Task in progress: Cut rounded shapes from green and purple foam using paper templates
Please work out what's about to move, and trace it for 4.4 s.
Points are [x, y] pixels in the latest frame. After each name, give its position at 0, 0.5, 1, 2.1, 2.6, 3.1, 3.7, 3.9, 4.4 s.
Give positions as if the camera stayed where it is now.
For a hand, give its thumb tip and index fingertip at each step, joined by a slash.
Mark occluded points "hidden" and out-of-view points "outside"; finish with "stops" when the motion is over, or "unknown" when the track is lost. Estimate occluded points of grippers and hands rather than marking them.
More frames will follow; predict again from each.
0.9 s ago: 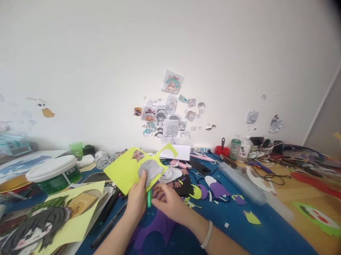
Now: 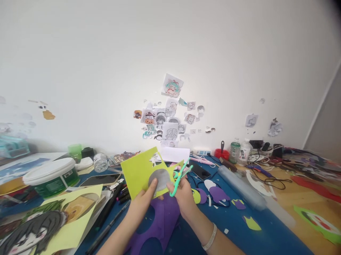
lime green foam sheet: [145, 174] [149, 177] [146, 180] [116, 186] [124, 175] [127, 171] [127, 169] [129, 170] [136, 165]
gray rounded paper template: [159, 181] [165, 184] [154, 185] [143, 188] [147, 182] [148, 182] stops
mint green scissors: [180, 176] [187, 174] [175, 180] [163, 191] [166, 191] stops
left hand: [155, 181]/[154, 195] [176, 215]/[174, 198] [159, 183]/[158, 197] [157, 187]/[154, 182] [159, 182]/[158, 182] [158, 181]/[156, 183] [158, 181]/[158, 183] [159, 181]/[158, 186] [159, 183]/[151, 198]
right hand: [167, 184]/[170, 175] [174, 179]/[175, 174] [161, 193]/[166, 184] [154, 207]/[163, 209] [157, 205]/[165, 207] [157, 206]/[165, 208] [157, 207]/[166, 208] [157, 207]/[165, 208] [160, 211]/[166, 211]

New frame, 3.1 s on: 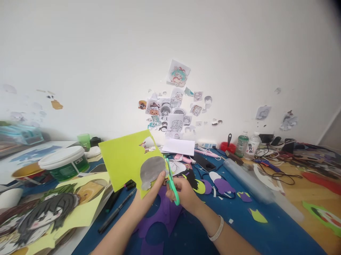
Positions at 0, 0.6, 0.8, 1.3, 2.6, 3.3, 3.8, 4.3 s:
lime green foam sheet: [132, 159] [133, 158] [135, 158] [141, 154] [140, 156] [138, 156] [143, 156] [139, 157]
left hand: [163, 171]/[161, 172] [164, 170]/[163, 172] [164, 171]/[163, 175] [165, 172]/[157, 186] [164, 173]/[163, 179] [158, 172]/[157, 172] [165, 172]/[163, 173] [160, 172]/[159, 170]
right hand: [163, 194]/[171, 196] [163, 195]/[171, 196] [163, 195]/[171, 196] [165, 199]/[172, 199] [162, 196]/[171, 197] [167, 202]/[172, 203] [166, 196]/[173, 197] [161, 197]/[172, 197]

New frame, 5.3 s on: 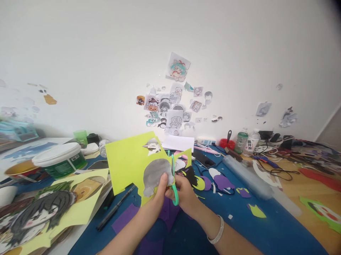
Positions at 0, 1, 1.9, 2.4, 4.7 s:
lime green foam sheet: hidden [146, 154] [152, 144] [149, 145] hidden
right hand: [162, 195]/[167, 191] [166, 194]/[168, 189] [168, 190]/[169, 189] [165, 192]/[167, 192] [165, 189]/[176, 191]

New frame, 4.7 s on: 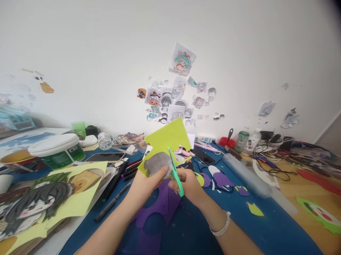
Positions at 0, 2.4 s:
right hand: [165, 184]/[176, 186] [166, 189]/[170, 188]

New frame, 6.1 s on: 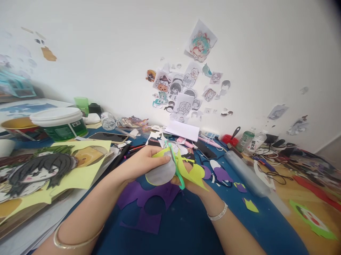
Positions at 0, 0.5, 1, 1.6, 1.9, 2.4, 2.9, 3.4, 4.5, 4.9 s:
lime green foam sheet: [192, 172] [194, 168] [202, 156] [196, 157] [193, 156] [192, 156] [189, 156] [192, 154] [190, 153] [182, 156]
gray rounded paper template: [161, 169] [170, 169] [173, 171] [171, 172] [164, 175] [159, 177] [153, 181] [157, 169] [147, 154] [152, 153]
mint green scissors: hidden hidden hidden [182, 160] [180, 166] [179, 167] [175, 172] [178, 165] [172, 164] [175, 164]
left hand: [173, 156]/[170, 165] [177, 152]/[175, 162] [179, 154]/[176, 165] [176, 152]/[172, 164] [175, 156]/[167, 167] [174, 158]/[161, 169] [170, 165]/[155, 172] [161, 148]/[157, 157] [167, 151]/[161, 152] [170, 152]/[165, 151]

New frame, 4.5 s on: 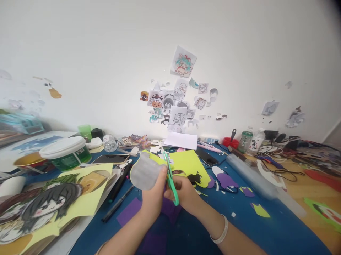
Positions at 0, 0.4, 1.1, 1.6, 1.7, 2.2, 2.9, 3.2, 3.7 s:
lime green foam sheet: [186, 165] [180, 169] [183, 174] [186, 179] [186, 177] [153, 215] [149, 208] [147, 207] [147, 210]
gray rounded paper template: [146, 172] [151, 170] [149, 179] [149, 181] [151, 179] [155, 165] [155, 160] [155, 162] [158, 161]
mint green scissors: [170, 178] [174, 178] [174, 180] [173, 181] [175, 180] [178, 180] [176, 180] [175, 183] [177, 179]
left hand: [164, 167]/[160, 168] [167, 167]/[163, 166] [166, 170]/[164, 169] [166, 172]/[165, 172] [168, 171]/[166, 172] [171, 166]/[168, 164] [170, 168]/[162, 177] [169, 173]/[160, 177] [171, 169]/[167, 170]
right hand: [163, 198]/[172, 193] [166, 194]/[175, 192] [166, 195]/[173, 195] [167, 197]/[171, 196] [168, 196]/[171, 196] [173, 193]/[177, 194] [167, 196]/[177, 194] [167, 199]/[178, 197] [169, 192]/[177, 192]

